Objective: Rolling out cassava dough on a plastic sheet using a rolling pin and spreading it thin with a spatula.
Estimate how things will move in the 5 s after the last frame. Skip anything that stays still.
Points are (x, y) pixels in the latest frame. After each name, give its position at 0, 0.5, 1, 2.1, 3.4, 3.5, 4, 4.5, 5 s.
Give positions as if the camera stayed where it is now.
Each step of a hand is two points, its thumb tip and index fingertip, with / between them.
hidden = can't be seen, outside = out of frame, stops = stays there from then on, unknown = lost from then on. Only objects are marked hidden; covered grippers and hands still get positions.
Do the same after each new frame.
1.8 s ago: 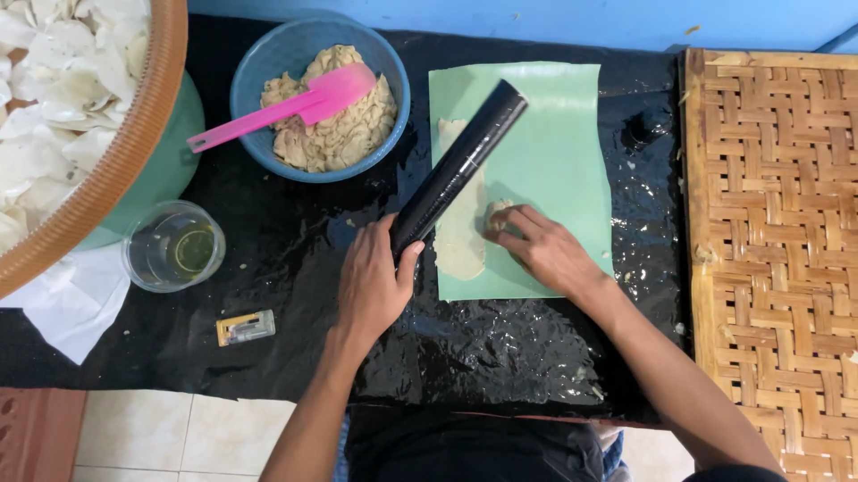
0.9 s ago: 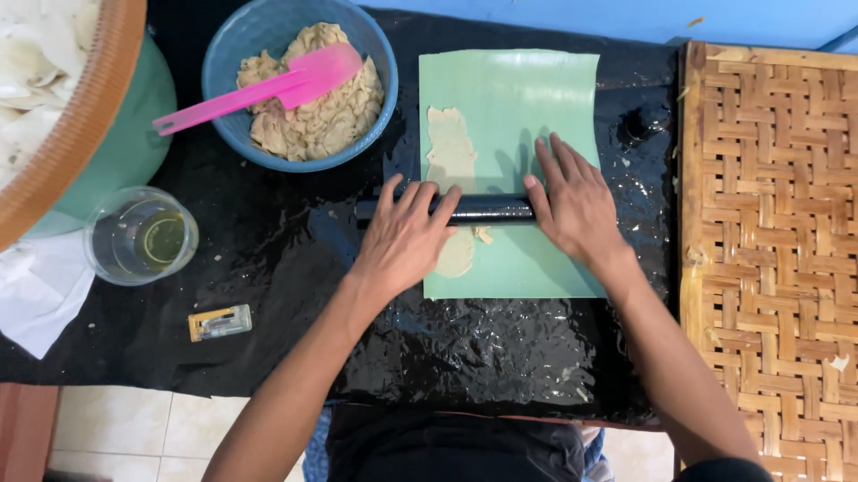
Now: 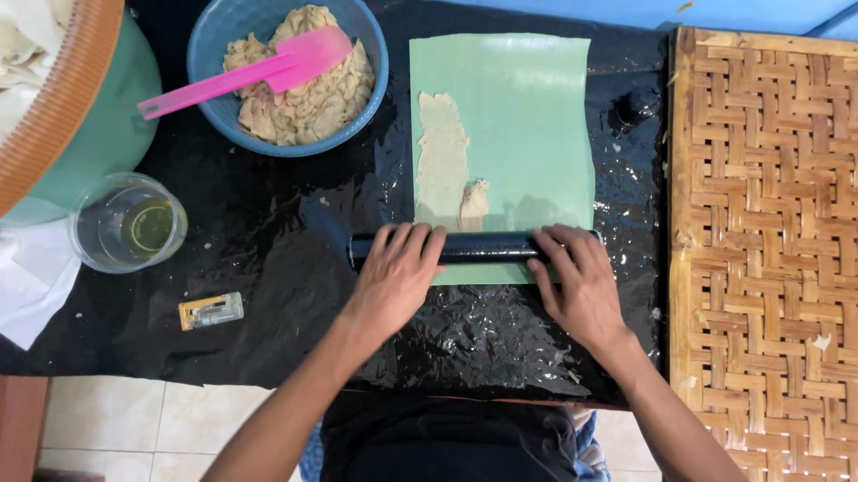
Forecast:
black rolling pin: (475, 248) (472, 197) (480, 229) (483, 191) (480, 174) (481, 168) (482, 166) (486, 186) (485, 210)
left hand: (441, 265)/(437, 231) (452, 217)/(435, 161) (434, 272)/(440, 222) (463, 198)/(437, 154) (457, 194)/(443, 148) (462, 174)/(439, 135) (463, 149)/(437, 103) (457, 145)/(425, 99) (454, 230)/(439, 181)
right hand: (536, 262)/(539, 229) (520, 183)/(535, 136) (534, 250)/(538, 203) (513, 176)/(514, 140) (514, 147)/(524, 114) (514, 133)/(521, 102) (514, 107)/(536, 74) (508, 124)/(536, 83) (524, 214)/(543, 167)

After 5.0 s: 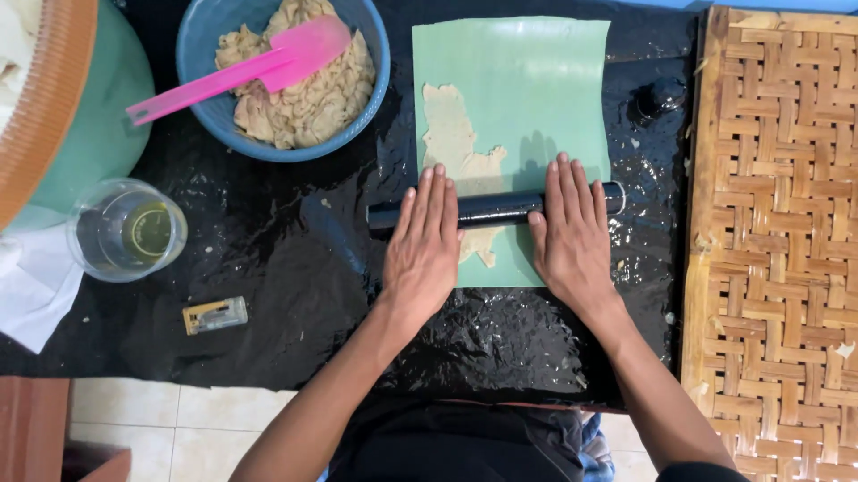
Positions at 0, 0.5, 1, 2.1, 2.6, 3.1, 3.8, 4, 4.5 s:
black rolling pin: (495, 209) (500, 214) (488, 205) (492, 225) (488, 205) (489, 235) (493, 179) (489, 206) (493, 179)
left hand: (462, 229)/(446, 178) (457, 232)/(456, 194) (444, 225)/(451, 188) (456, 253)/(443, 198) (458, 211)/(440, 159) (438, 248)/(442, 212) (454, 156)/(432, 115) (453, 213)/(430, 159) (463, 155)/(433, 107)
right hand: (535, 213)/(557, 163) (506, 308)/(502, 281) (529, 177)/(539, 135) (537, 232)/(563, 184) (538, 195)/(564, 148) (536, 253)/(558, 207) (539, 147)/(559, 105) (537, 200)/(563, 155) (541, 142)/(568, 100)

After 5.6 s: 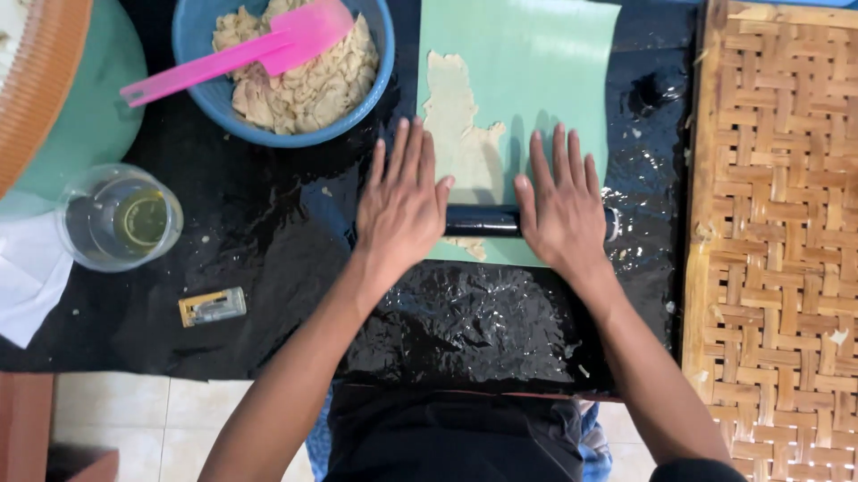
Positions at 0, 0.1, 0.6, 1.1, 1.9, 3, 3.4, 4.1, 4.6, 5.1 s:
black rolling pin: (488, 221) (484, 228) (489, 252) (486, 289) (480, 310) (493, 256) (496, 252) (497, 245) (500, 252) (492, 180)
left hand: (445, 175)/(422, 133) (446, 195)/(421, 150) (445, 267)/(431, 216) (438, 319)/(426, 286) (446, 327)/(429, 305) (447, 262)/(448, 241) (462, 251)/(443, 203) (470, 234)/(443, 176) (430, 257)/(447, 223) (455, 161)/(430, 105)
right hand: (521, 178)/(542, 133) (522, 197)/(542, 151) (526, 266)/(548, 219) (531, 327)/(534, 295) (485, 272)/(488, 258) (507, 280)/(518, 224) (519, 241)/(535, 190) (537, 219)/(559, 173) (534, 270)/(562, 221) (526, 145)/(545, 100)

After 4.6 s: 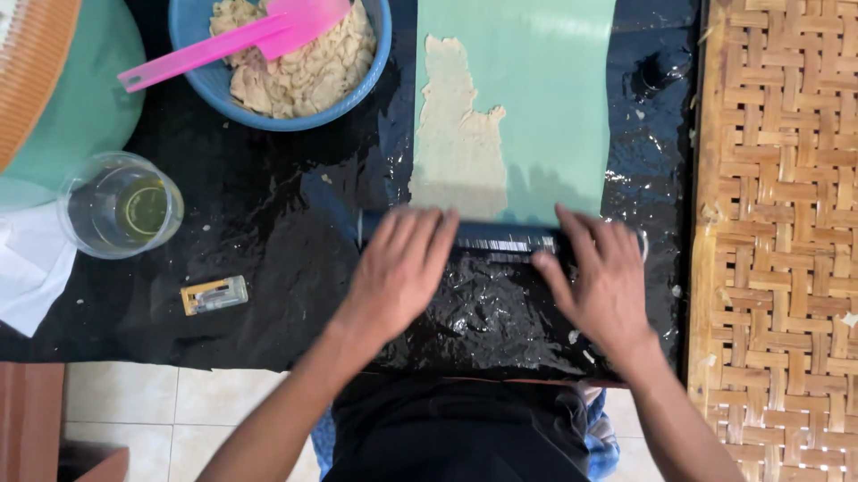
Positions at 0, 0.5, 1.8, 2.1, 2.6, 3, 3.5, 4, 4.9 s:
black rolling pin: (501, 238) (492, 167) (489, 171) (490, 180) (490, 189) stops
pink spatula: (243, 37) (243, 37) (243, 40) (265, 48) (382, 131) (401, 104) (385, 116) (366, 145) (406, 112)
left hand: (431, 245)/(447, 210) (455, 148)/(429, 92) (252, 54)/(203, 1) (266, 57)/(263, 24) (387, 135)/(389, 100) (405, 112)/(406, 105) (391, 124)/(398, 96) (362, 148)/(360, 122) (401, 102)/(402, 100)
right hand: (536, 256)/(564, 206) (526, 131)/(545, 85) (518, 142)/(525, 106) (518, 156)/(531, 118) (515, 175)/(534, 132) stops

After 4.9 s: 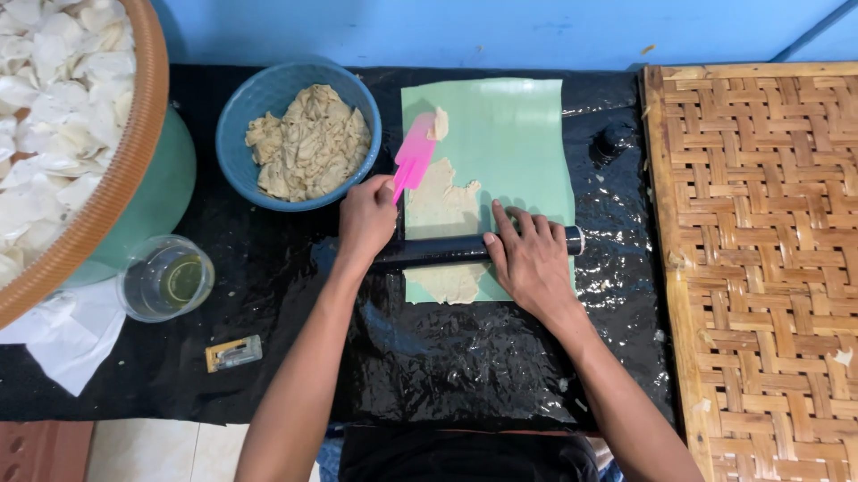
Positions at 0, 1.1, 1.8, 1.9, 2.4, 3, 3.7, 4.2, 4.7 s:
black rolling pin: (469, 249) (472, 231) (465, 231) (464, 229) (426, 273) (428, 261) (437, 308) (432, 251) (437, 292)
pink spatula: (397, 189) (347, 314) (281, 285) stops
left hand: (390, 182)/(392, 180) (340, 328)/(344, 294) (276, 283)/(264, 261) (301, 273)/(285, 253) (398, 294)/(393, 260) (406, 272)/(377, 226) (386, 329)/(383, 295) (403, 260)/(377, 214) (402, 334)/(387, 290)
right hand: (488, 236)/(499, 202) (491, 202)/(504, 182) (483, 252)/(487, 214) (479, 250)/(490, 215) (446, 293)/(450, 248) (457, 239)/(470, 193) (487, 330)/(480, 293) (469, 228)/(476, 187) (485, 317)/(493, 271)

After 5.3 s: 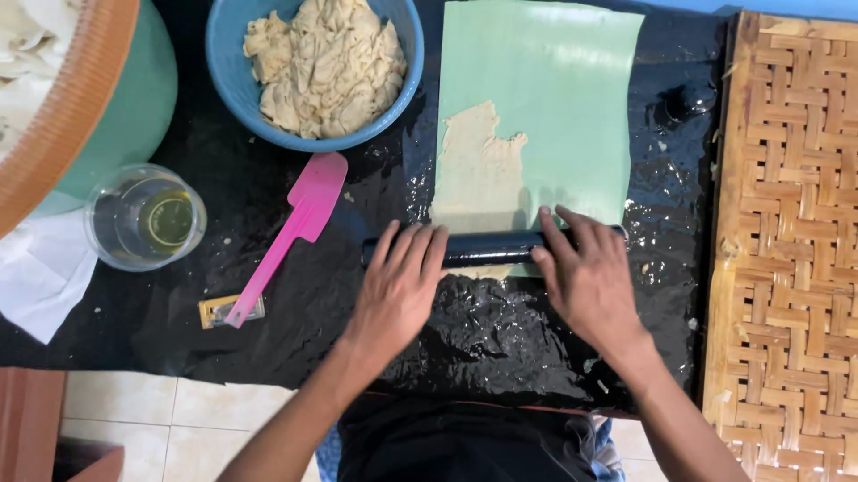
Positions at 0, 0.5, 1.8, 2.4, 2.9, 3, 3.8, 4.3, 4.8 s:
black rolling pin: (493, 248) (490, 182) (489, 317) (489, 313) (490, 316) stops
pink spatula: (290, 234) (290, 234) (294, 232) (382, 288) (425, 269) (422, 272) (416, 282) (387, 280) (380, 270)
left hand: (445, 272)/(443, 232) (463, 156)/(440, 116) (317, 250)/(279, 219) (395, 294)/(404, 272) (435, 280)/(449, 263) (432, 283)/(446, 265) (420, 289)/(435, 274) (402, 286)/(415, 265) (383, 282)/(411, 264)
right hand: (538, 251)/(548, 210) (531, 130)/(557, 84) (528, 325)/(543, 291) (514, 324)/(531, 283) (509, 334)/(535, 289) stops

